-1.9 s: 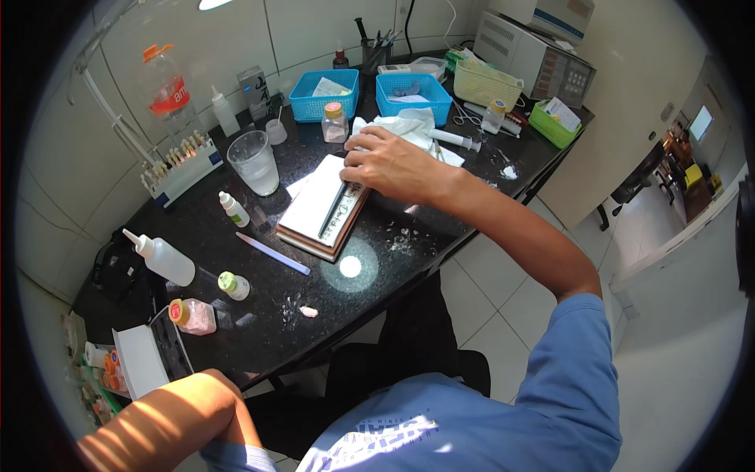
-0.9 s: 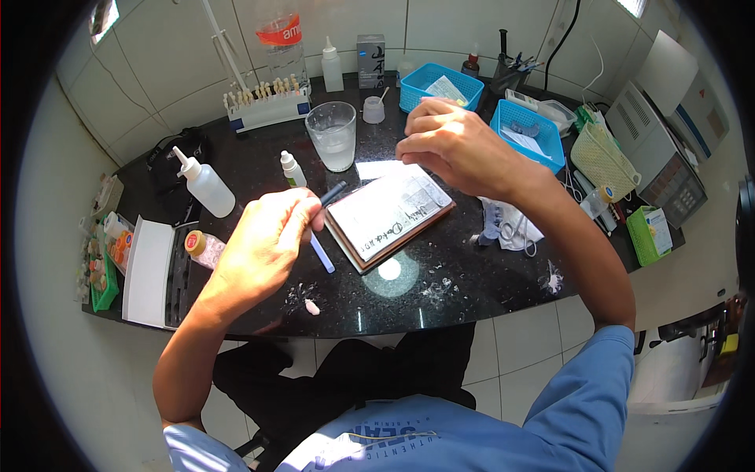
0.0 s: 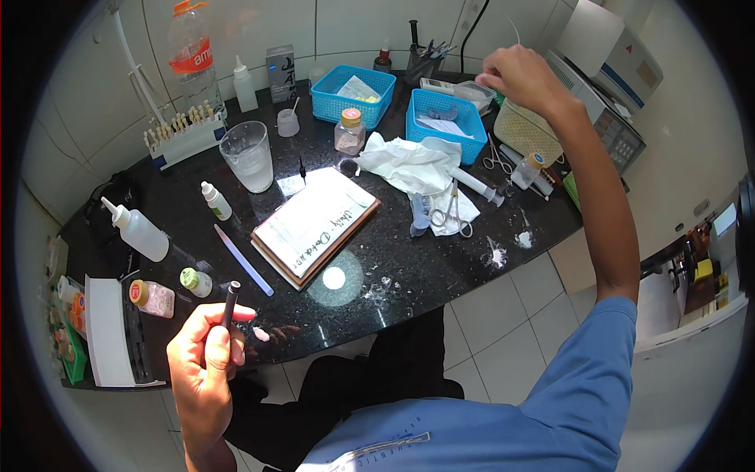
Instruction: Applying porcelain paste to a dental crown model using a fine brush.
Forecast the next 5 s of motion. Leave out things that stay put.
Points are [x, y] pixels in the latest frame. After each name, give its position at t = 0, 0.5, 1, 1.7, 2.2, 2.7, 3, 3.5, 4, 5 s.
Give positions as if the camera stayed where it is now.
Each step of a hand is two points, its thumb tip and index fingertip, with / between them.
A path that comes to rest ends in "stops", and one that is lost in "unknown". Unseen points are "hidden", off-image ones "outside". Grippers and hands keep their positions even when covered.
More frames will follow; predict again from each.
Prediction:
dark-handled fine brush: [229, 310] [302, 313] [354, 294] [438, 270] [582, 126] [537, 121] [552, 92] hidden hidden [522, 106]
left hand: [225, 319]/[247, 316] [296, 329]/[316, 320] [341, 313]/[351, 297] [382, 316]/[375, 279] [295, 321]/[289, 310] [308, 345]/[300, 315] [300, 351]/[299, 321] [296, 350]/[295, 321] [296, 347]/[301, 327] [299, 344]/[302, 323]
right hand: [485, 87]/[493, 78] [492, 121]/[490, 119] [432, 236]/[429, 228] [476, 239]/[478, 228] [576, 103]/[574, 105] [539, 135]/[532, 129] [558, 99]/[556, 97] [532, 142]/[533, 141] [540, 114]/[549, 123] [527, 118]/[532, 116]

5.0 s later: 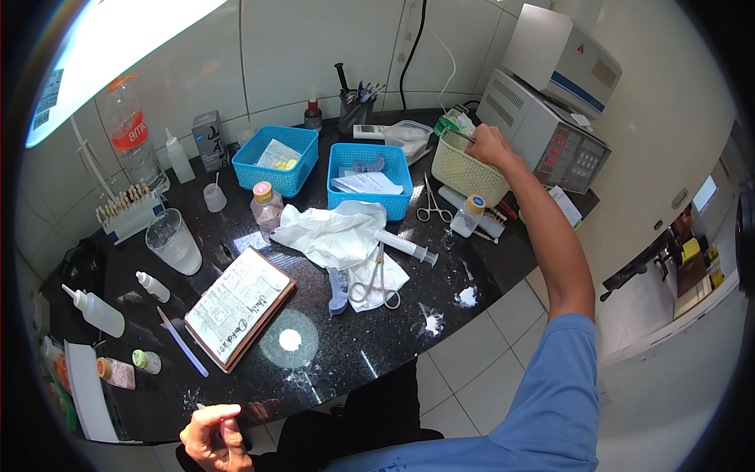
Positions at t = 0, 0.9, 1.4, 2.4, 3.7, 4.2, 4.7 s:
dark-handled fine brush: [465, 137] [476, 116] [280, 316] [310, 409] [243, 428] [248, 413] [248, 381]
yellow dental cast: hidden [438, 166] [260, 379] [253, 432] [244, 465] [238, 453] [203, 419]
left hand: [230, 422]/[228, 405] [306, 418]/[318, 392] [265, 416]/[252, 369] [212, 466]/[240, 416] [205, 470]/[232, 439] [249, 455]/[228, 418] [183, 429]/[189, 391]
right hand: [471, 149]/[476, 146] [449, 149]/[455, 144] [273, 355]/[283, 341] [278, 450]/[259, 401] [241, 453]/[247, 440] [239, 446]/[240, 432] [232, 429]/[244, 395]

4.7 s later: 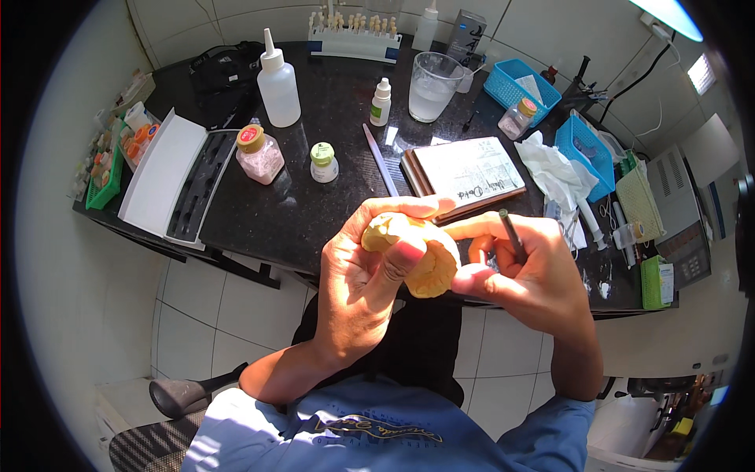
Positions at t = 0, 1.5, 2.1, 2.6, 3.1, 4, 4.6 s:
dark-handled fine brush: [513, 237] [543, 193] [538, 216] [540, 214] [537, 219] [526, 231] [520, 232]
yellow dental cast: [415, 253] [491, 146] [484, 158] [482, 162] [481, 161] [462, 184] [458, 183]
small dental crown: hidden hidden [470, 162] [470, 164] [469, 165] [448, 180] [445, 182]
left hand: [416, 248]/[430, 213] [464, 152]/[463, 151] [458, 161]/[455, 162] [457, 163]/[451, 169] [455, 162]/[450, 167] [434, 176]/[439, 182] [428, 175]/[430, 178]
right hand: [449, 279]/[465, 252] [467, 195]/[503, 131] [460, 219]/[500, 144] [459, 230]/[498, 147] [458, 228]/[502, 145] [449, 236]/[475, 161] [446, 235]/[471, 161]

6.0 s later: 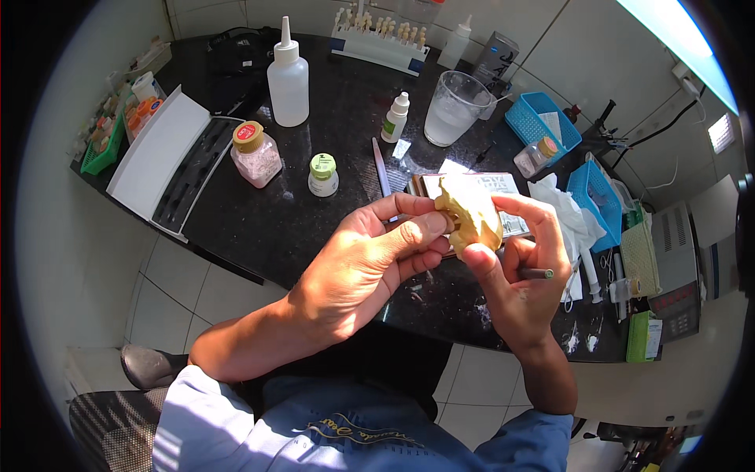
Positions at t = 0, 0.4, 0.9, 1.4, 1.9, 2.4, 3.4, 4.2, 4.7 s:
dark-handled fine brush: [534, 274] [507, 217] [590, 305] [446, 324] [436, 330] [542, 228] [657, 286] [600, 358] [450, 332]
yellow dental cast: [471, 215] [473, 199] stops
small dental crown: [449, 221] [423, 234] [364, 264] [319, 297] [321, 317] [321, 324] [282, 297] [286, 289] [326, 292]
left hand: [425, 219]/[437, 207] [412, 241]/[409, 221] [356, 275]/[345, 246] [324, 310]/[308, 287] [329, 333]/[306, 305] [325, 330]/[317, 307] [290, 301]/[272, 275] [289, 295]/[276, 269] [322, 304]/[312, 275]
right hand: [453, 258]/[497, 207] [473, 216]/[497, 188] [633, 282]/[569, 257] [420, 324]/[433, 302] [408, 331]/[429, 315] [550, 231]/[544, 212] [647, 261]/[652, 259] [597, 342]/[601, 331] [417, 329]/[431, 305]

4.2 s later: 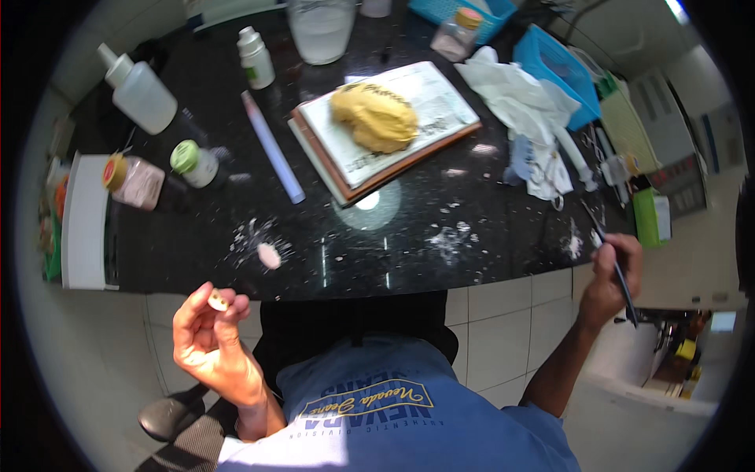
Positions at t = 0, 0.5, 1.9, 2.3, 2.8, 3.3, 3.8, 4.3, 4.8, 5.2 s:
dark-handled fine brush: [613, 265] [394, 299] [374, 300] [333, 328] [340, 329] [340, 329] [383, 299] [374, 300] [380, 299] [384, 304]
small dental crown: [218, 301] [250, 290] [268, 299] [271, 290] [272, 290] [271, 292] [270, 295] [272, 298] [273, 298] [277, 294]
left hand: [222, 305]/[200, 285] [253, 303]/[230, 278] [280, 310]/[246, 284] [277, 304]/[251, 277] [278, 301]/[251, 278] unknown
right hand: [605, 246]/[607, 231] [358, 302]/[361, 269] [357, 312]/[355, 277] [338, 350]/[332, 320] [339, 349]/[336, 320] [338, 349]/[339, 320] [377, 323]/[378, 290] [349, 307]/[384, 284] [359, 309]/[382, 285] [375, 321]/[376, 290]

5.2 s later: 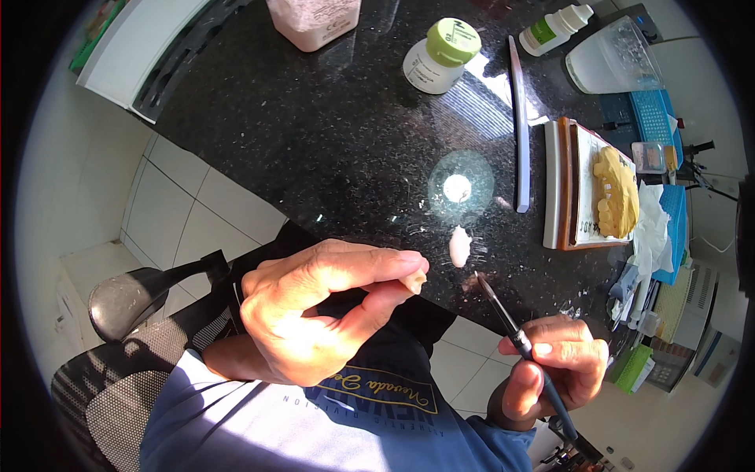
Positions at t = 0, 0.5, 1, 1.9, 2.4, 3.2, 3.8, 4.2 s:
dark-handled fine brush: [528, 356] [487, 367] [485, 366] [541, 354] [524, 350] [519, 350] [474, 375] [475, 374]
small dental crown: [414, 280] [422, 281] [423, 280] [422, 283] [397, 291] [392, 289] [408, 283] [411, 284]
left hand: [379, 277]/[401, 253] [389, 277]/[408, 258] [387, 278]/[408, 257] [406, 285]/[416, 259] [392, 296]/[382, 267] [391, 299]/[382, 265] [392, 294]/[393, 260] [396, 297]/[398, 261]
right hand: [499, 361]/[537, 345] [474, 384]/[501, 364] [474, 380]/[496, 361] [516, 398]/[545, 357] [492, 341]/[526, 328] [484, 345]/[519, 326] [456, 392]/[482, 373] [457, 384]/[479, 370]

